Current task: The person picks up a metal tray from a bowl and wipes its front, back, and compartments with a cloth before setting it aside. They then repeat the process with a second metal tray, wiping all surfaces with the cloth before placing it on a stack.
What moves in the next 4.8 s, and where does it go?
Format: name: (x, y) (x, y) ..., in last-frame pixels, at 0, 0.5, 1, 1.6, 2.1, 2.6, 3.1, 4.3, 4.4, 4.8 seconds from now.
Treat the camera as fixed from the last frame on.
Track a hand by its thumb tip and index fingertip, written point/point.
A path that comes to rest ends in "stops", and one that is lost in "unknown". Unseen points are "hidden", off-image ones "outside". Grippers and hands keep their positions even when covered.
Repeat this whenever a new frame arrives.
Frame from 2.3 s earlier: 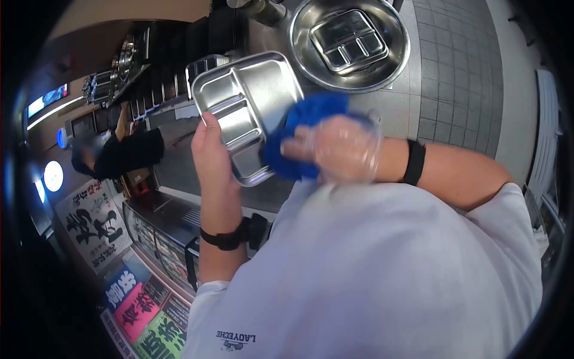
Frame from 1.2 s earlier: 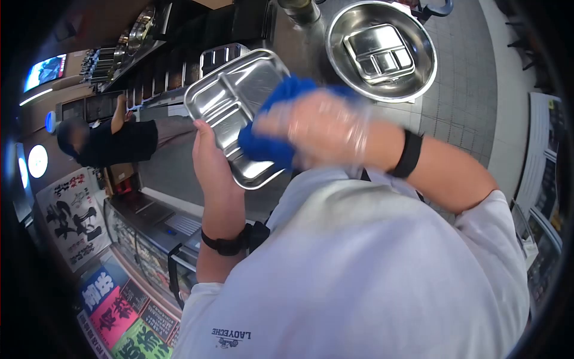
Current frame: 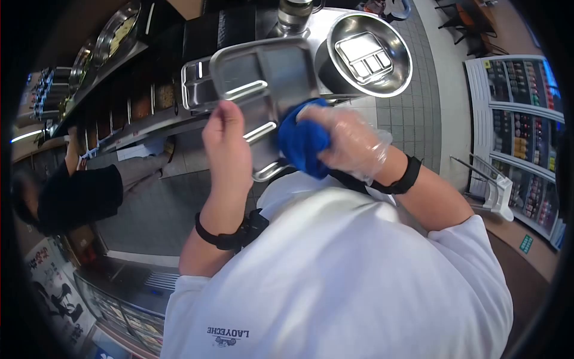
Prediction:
steel compartment tray: (267, 103) (372, 92) (423, 66) (421, 71) (373, 24) (276, 90) (150, 186) (383, 175) (407, 179) (327, 138)
blue cloth: (303, 137) (372, 62) (421, 78) (424, 93) (459, 52) (349, 109) (212, 176) (375, 204) (399, 199) (431, 181)
left hand: (223, 96)/(245, 111) (340, 57)/(329, 72) (418, 42)/(384, 51) (416, 43)/(389, 61) (351, 30)/(384, 41) (302, 81)/(356, 79) (171, 175)/(213, 138) (367, 170)/(394, 174) (381, 171)/(406, 176) (285, 148)/(282, 136)
right hand: (326, 135)/(305, 110) (385, 83)/(372, 44) (423, 98)/(414, 63) (427, 99)/(407, 53) (491, 64)/(438, 30) (361, 141)/(351, 84) (259, 218)/(215, 200) (396, 225)/(379, 205) (411, 221)/(399, 203) (436, 183)/(434, 165)

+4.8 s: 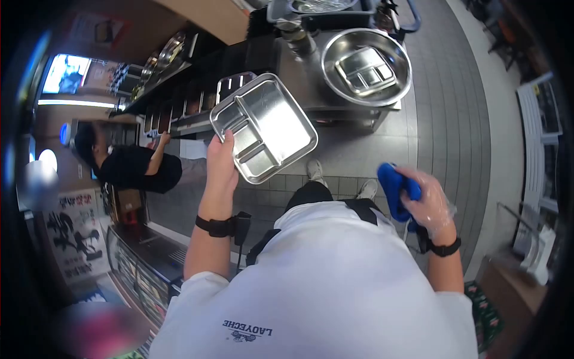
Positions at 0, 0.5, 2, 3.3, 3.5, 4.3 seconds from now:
steel compartment tray: (264, 127) (227, 120) (239, 96) stops
blue cloth: (395, 190) (377, 181) (372, 126) (463, 132) (464, 135) (461, 130)
left hand: (228, 130)/(235, 124) (212, 108)/(212, 107) (239, 76)/(242, 71) (348, 83)/(346, 88) (346, 84)/(346, 87) (345, 77)/(345, 80)
right hand: (405, 194)/(399, 170) (382, 181)/(382, 166) (397, 118)/(404, 114) (486, 126)/(469, 121) (486, 128)/(470, 125) (481, 122)/(466, 120)

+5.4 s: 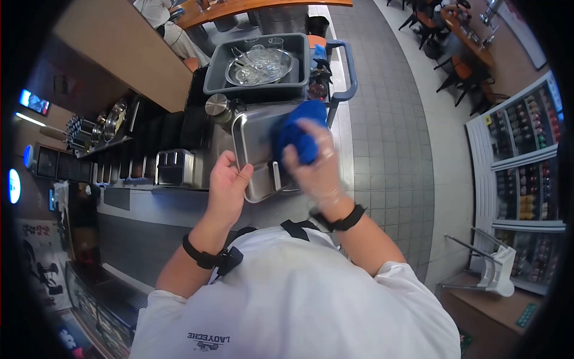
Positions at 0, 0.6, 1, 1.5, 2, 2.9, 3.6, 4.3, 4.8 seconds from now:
steel compartment tray: (274, 151) (126, 207) (131, 221) (219, 268) (236, 281) (95, 256) (96, 258) (162, 272) (221, 283)
blue cloth: (300, 130) (190, 204) (182, 231) (292, 267) (229, 270) (153, 229) (115, 230) (248, 258) (302, 274)
left hand: (248, 164)/(243, 159) (158, 203)/(158, 196) (160, 214)/(163, 205) (221, 230)/(232, 221) (192, 229)/(212, 227) (115, 235)/(125, 224) (129, 237)/(135, 235) (182, 278)/(189, 275) (198, 301)/(190, 276)
right hand: (287, 155)/(296, 127) (193, 220)/(181, 197) (188, 248)/(174, 221) (283, 275)/(310, 238) (230, 288)/(216, 279) (159, 250)/(146, 237) (127, 245)/(114, 231) (253, 248)/(253, 233) (296, 274)/(301, 250)

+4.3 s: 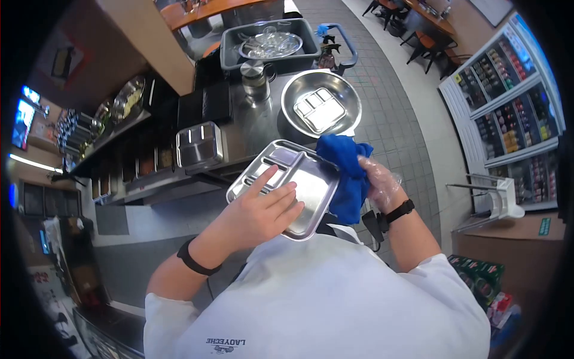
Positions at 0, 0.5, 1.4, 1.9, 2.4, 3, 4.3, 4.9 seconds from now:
steel compartment tray: (285, 188) (346, 141) (325, 173) (223, 201) (215, 218) (281, 213) (374, 198) (314, 207)
blue cloth: (345, 175) (402, 164) (347, 148) (246, 215) (240, 234) (319, 188) (393, 187) (323, 207)
left hand: (286, 215)/(297, 205) (357, 191)/(358, 142) (282, 183)/(311, 155) (194, 230)/(228, 206) (181, 233)/(225, 212) (230, 216)/(277, 191) (358, 180)/(370, 174) (281, 191)/(312, 188)
right hand: (355, 154)/(342, 150) (401, 161)/(393, 143) (354, 186)/(353, 155) (251, 229)/(238, 217) (242, 253)/(230, 234) (318, 214)/(313, 182) (382, 211)/(396, 151) (318, 217)/(323, 192)

